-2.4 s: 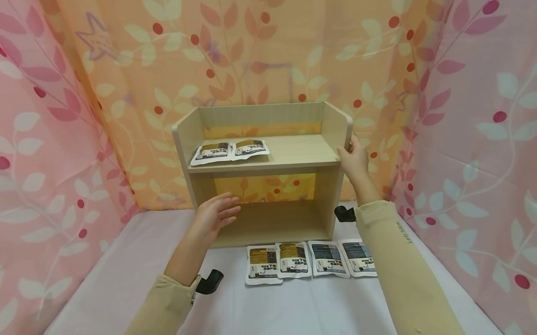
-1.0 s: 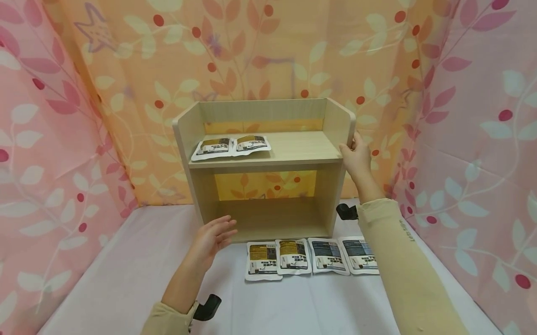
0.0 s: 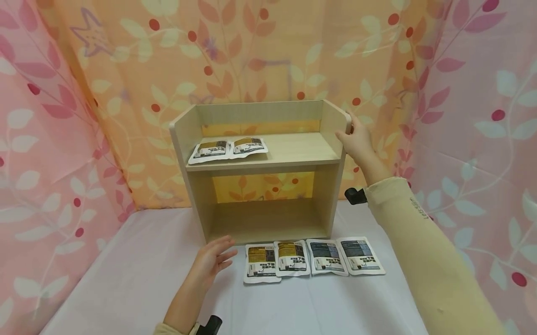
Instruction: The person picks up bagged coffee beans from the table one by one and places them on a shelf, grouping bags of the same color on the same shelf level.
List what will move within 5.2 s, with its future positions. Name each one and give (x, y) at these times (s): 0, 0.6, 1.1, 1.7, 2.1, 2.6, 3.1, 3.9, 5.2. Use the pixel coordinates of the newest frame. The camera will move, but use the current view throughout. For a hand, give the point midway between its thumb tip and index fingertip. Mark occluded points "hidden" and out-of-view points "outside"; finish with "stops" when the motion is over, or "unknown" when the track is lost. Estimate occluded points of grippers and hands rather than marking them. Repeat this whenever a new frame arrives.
yellow-label coffee bag: (262, 262) (262, 262) (262, 262) (262, 262) (262, 263) (261, 263) (256, 264) (256, 259) (250, 240)
left hand: (226, 241) (231, 250) (237, 262) (244, 268) (247, 271) (246, 271) (241, 268) (241, 266) (233, 248)

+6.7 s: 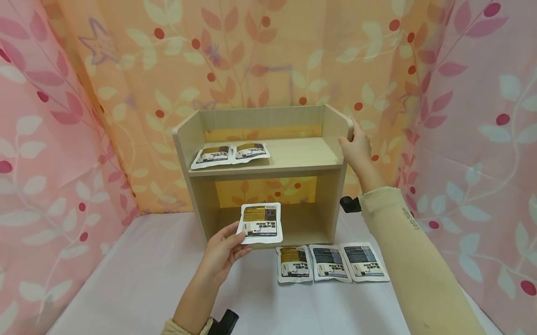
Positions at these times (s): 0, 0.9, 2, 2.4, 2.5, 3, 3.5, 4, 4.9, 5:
yellow-label coffee bag: (260, 223) (269, 205) (283, 192) (286, 184) (288, 183) (295, 176) (294, 167) (295, 159) (291, 151) (291, 150)
left hand: (241, 228) (249, 212) (263, 198) (269, 191) (271, 189) (278, 180) (284, 173) (283, 165) (283, 154) (282, 154)

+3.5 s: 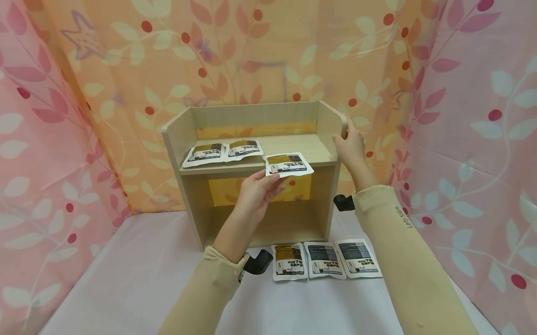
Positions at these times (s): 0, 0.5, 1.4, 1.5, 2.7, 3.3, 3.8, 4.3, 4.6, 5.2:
yellow-label coffee bag: (288, 165) (288, 156) (285, 149) (285, 148) (278, 149) stops
left hand: (278, 171) (277, 162) (277, 151) (276, 152) (265, 163) (261, 179) (257, 201) (258, 216) (259, 223) (258, 236)

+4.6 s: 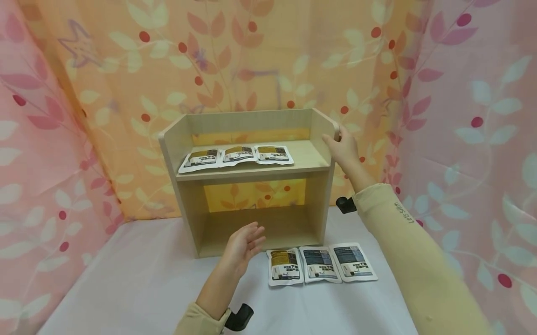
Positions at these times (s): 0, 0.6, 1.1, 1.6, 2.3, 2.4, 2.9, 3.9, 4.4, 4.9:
left hand: (255, 226) (253, 239) (255, 248) (259, 260) (261, 268) (262, 269) (266, 272) (275, 278) (271, 276) (268, 270)

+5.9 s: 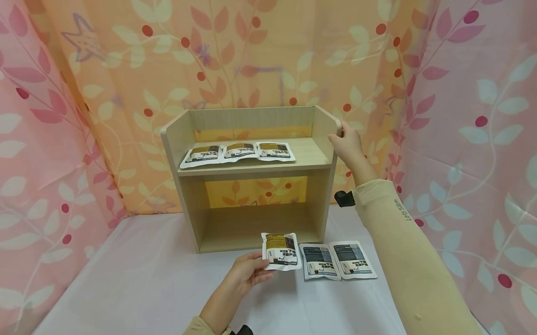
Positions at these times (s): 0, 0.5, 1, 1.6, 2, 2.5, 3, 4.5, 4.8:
yellow-label coffee bag: (281, 251) (284, 245) (286, 237) (287, 226) (289, 219) (292, 203) (300, 192) (306, 159) (309, 158)
left hand: (267, 260) (269, 253) (271, 245) (271, 232) (272, 224) (275, 208) (282, 198) (294, 161) (295, 157)

